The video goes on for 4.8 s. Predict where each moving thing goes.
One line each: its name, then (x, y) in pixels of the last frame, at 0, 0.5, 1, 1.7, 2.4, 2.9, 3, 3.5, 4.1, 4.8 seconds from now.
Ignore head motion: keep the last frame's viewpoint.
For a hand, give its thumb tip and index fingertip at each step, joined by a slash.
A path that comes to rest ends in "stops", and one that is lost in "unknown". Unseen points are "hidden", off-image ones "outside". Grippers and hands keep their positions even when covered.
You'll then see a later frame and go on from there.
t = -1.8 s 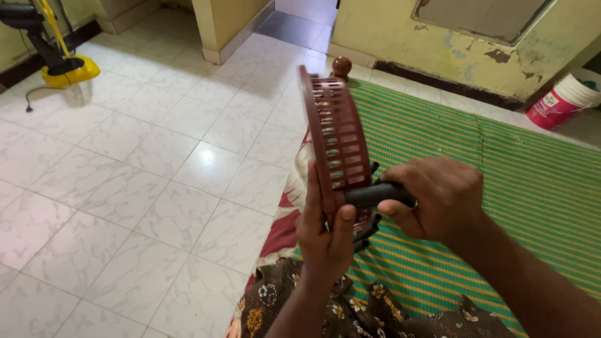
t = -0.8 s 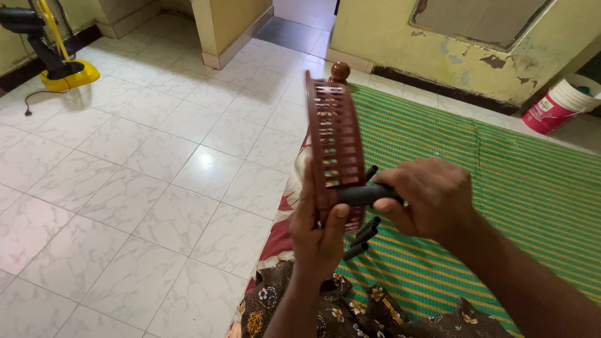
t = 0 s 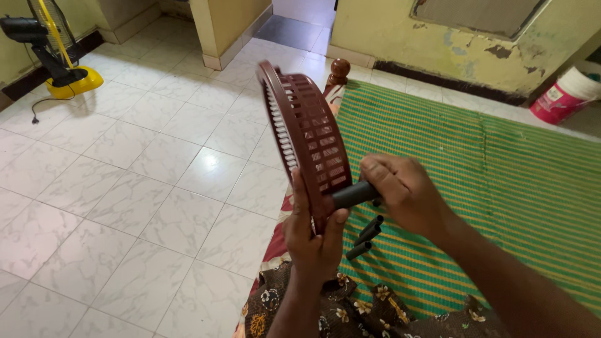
maroon round plastic basket: (308, 143) (309, 144) (323, 140) (350, 153) (335, 151) (335, 148) (342, 152) (343, 149) (358, 162) (350, 163)
short black flared plastic leg: (359, 193) (361, 189) (374, 191) (379, 199) (375, 194) (385, 199) (386, 200) (390, 201) (386, 205) (379, 200)
left hand: (345, 206)/(298, 168) (344, 201)/(302, 166) (356, 204)/(314, 165) (358, 206)/(318, 164) (362, 206)/(318, 163) (362, 208)/(327, 170) (352, 209)/(319, 169) (356, 213)/(321, 172) (355, 209)/(325, 169) (350, 207)/(321, 168)
right hand: (366, 164)/(372, 187) (366, 160)/(371, 179) (379, 165)/(379, 185) (385, 182)/(392, 185) (381, 165)/(385, 187) (386, 175)/(387, 190) (394, 202)/(403, 182) (396, 197)/(406, 184) (394, 191)/(402, 192) (385, 178)/(399, 187)

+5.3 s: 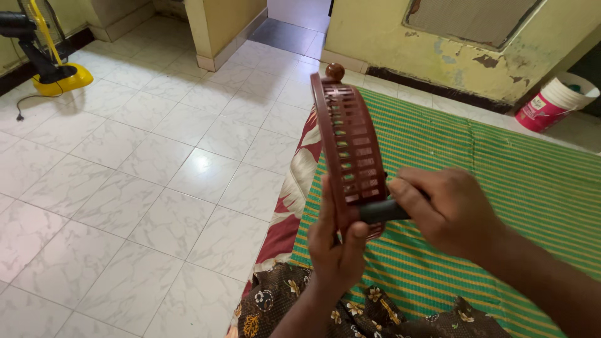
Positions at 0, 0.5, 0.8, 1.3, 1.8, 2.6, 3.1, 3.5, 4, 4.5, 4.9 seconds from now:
maroon round plastic basket: (350, 155) (339, 151) (362, 180) (353, 176) (349, 174) (330, 167) (336, 167) (322, 163) (327, 172) (315, 160) (315, 153)
short black flared plastic leg: (388, 210) (386, 207) (376, 209) (370, 211) (371, 207) (363, 200) (365, 202) (356, 201) (347, 196) (358, 196) (371, 196)
left hand: (361, 222)/(325, 178) (368, 221)/(329, 178) (349, 211)/(321, 170) (340, 215)/(317, 173) (342, 215)/(314, 174) (333, 211)/(300, 174) (336, 210)/(307, 173) (333, 210)/(296, 176) (323, 205)/(293, 174) (333, 209)/(295, 173) (350, 208)/(308, 174)
right hand: (390, 187)/(401, 198) (384, 185)/(385, 197) (382, 195)/(396, 196) (376, 190)/(387, 197) (380, 187)/(395, 199) (376, 195)/(386, 187) (376, 207)/(389, 196) (372, 176)/(379, 189) (352, 193)/(371, 180) (365, 181)/(375, 173) (368, 164)/(374, 191)

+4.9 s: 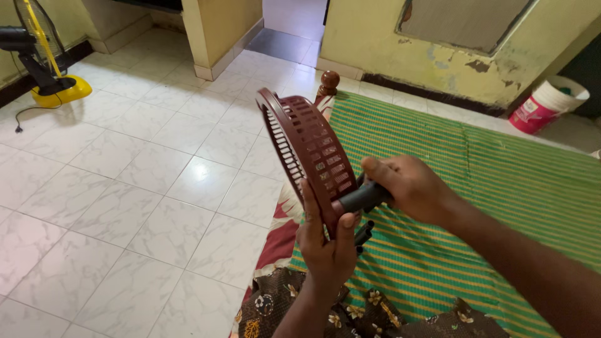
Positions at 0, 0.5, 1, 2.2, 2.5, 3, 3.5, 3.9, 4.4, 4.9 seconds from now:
maroon round plastic basket: (308, 158) (320, 160) (318, 165) (344, 172) (326, 162) (325, 164) (317, 161) (324, 157) (310, 148) (319, 160)
short black flared plastic leg: (364, 197) (367, 203) (358, 198) (363, 207) (371, 207) (368, 206) (369, 202) (375, 203) (372, 202) (369, 203)
left hand: (344, 210)/(302, 179) (347, 218)/(304, 181) (333, 213)/(294, 181) (333, 212)/(306, 177) (352, 220)/(310, 183) (348, 217)/(304, 184) (352, 217)/(310, 185) (362, 219)/(322, 181) (362, 222)/(321, 188) (355, 218)/(316, 183)
right hand: (360, 166)/(367, 193) (363, 175)/(369, 190) (359, 174)/(368, 188) (366, 218)/(383, 196) (365, 182)/(378, 203) (365, 180)/(373, 194) (369, 170)/(375, 192) (370, 174)/(381, 205) (365, 174)/(376, 205) (372, 172)/(376, 191)

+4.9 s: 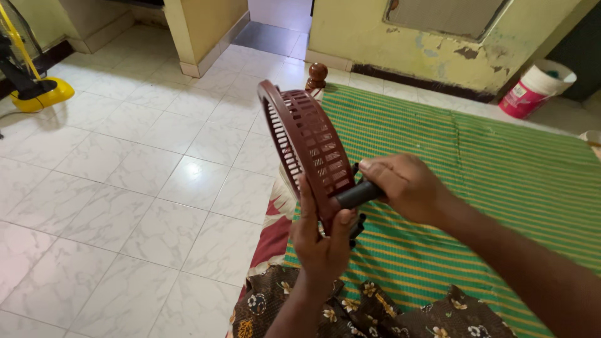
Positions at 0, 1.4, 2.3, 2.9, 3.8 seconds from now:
maroon round plastic basket: (307, 152) (326, 156) (333, 167) (324, 154) (346, 171)
short black flared plastic leg: (360, 194) (374, 202) (357, 195) (367, 195) (349, 206)
left hand: (345, 210)/(305, 176) (358, 212)/(324, 175) (337, 203)/(305, 170) (352, 208)/(313, 174) (324, 217)/(303, 180)
right hand: (361, 163)/(366, 182) (376, 176)/(388, 200) (366, 168)/(375, 182) (363, 166)/(365, 190) (351, 199)/(361, 191)

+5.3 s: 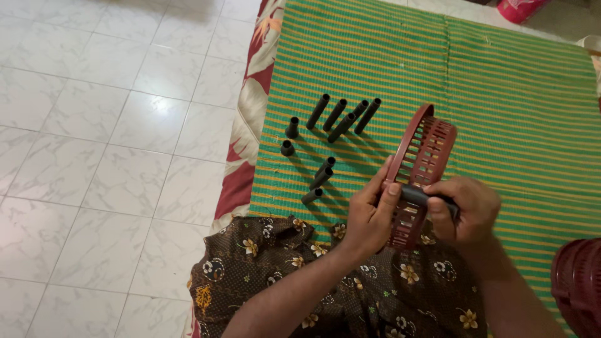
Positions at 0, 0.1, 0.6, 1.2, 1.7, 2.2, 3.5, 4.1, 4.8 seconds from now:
maroon round plastic basket: (420, 174) (414, 166) (403, 165) (399, 123) (428, 104) (297, 94) (295, 87) (343, 121) (312, 97)
short black flared plastic leg: (427, 199) (424, 196) (404, 181) (332, 140) (332, 155) (343, 169) (355, 188) (346, 189) (375, 179)
left hand: (398, 183)/(391, 152) (396, 185)/(387, 152) (357, 169)/(363, 144) (299, 153)/(314, 106) (284, 147)/(315, 101) (297, 157)/(290, 120) (292, 187)/(306, 138) (299, 159)/(325, 133) (337, 179)/(325, 144)
right hand: (428, 198)/(432, 190) (436, 184)/(427, 185) (491, 169)/(462, 157) (472, 156)/(465, 148) (492, 152)/(498, 131) (365, 224)/(367, 200) (368, 160)/(361, 170) (373, 207)/(364, 184) (395, 155)/(380, 158)

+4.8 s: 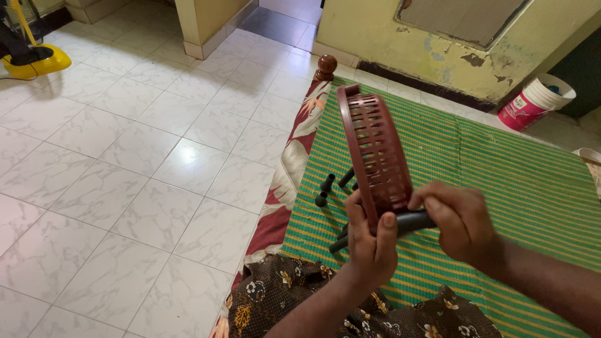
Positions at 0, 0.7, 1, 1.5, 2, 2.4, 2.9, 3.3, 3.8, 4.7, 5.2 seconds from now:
maroon round plastic basket: (376, 155) (400, 186) (396, 172) (373, 145) (369, 162) (363, 137) (213, 124) (246, 146) (228, 136) (351, 190) (446, 241)
short black flared plastic leg: (415, 221) (407, 229) (409, 235) (420, 223) (434, 224) (463, 168) (268, 130) hidden hidden (417, 212) (495, 323)
short black flared plastic leg: (321, 199) (321, 199) (321, 199) (321, 199) (321, 199) (321, 199) (321, 199) (321, 199) (318, 193) (476, 233) (550, 265)
left hand: (389, 214)/(380, 189) (382, 199)/(388, 188) (385, 215)/(385, 192) (390, 221)/(378, 191) (284, 163)/(303, 148) (347, 229)/(344, 176) (272, 170)/(261, 156) (273, 157)/(268, 152) (274, 154)/(268, 154) (355, 241)/(341, 202) (418, 240)/(401, 195)
right hand: (432, 203)/(418, 205) (415, 229)/(413, 236) (430, 236)/(421, 231) (422, 207)/(417, 215) (443, 228)/(448, 219) (384, 247)/(382, 185) (336, 186)/(331, 165) (326, 206)/(321, 208) (326, 201)/(322, 200) (480, 228)/(469, 202) (517, 262)/(519, 246)

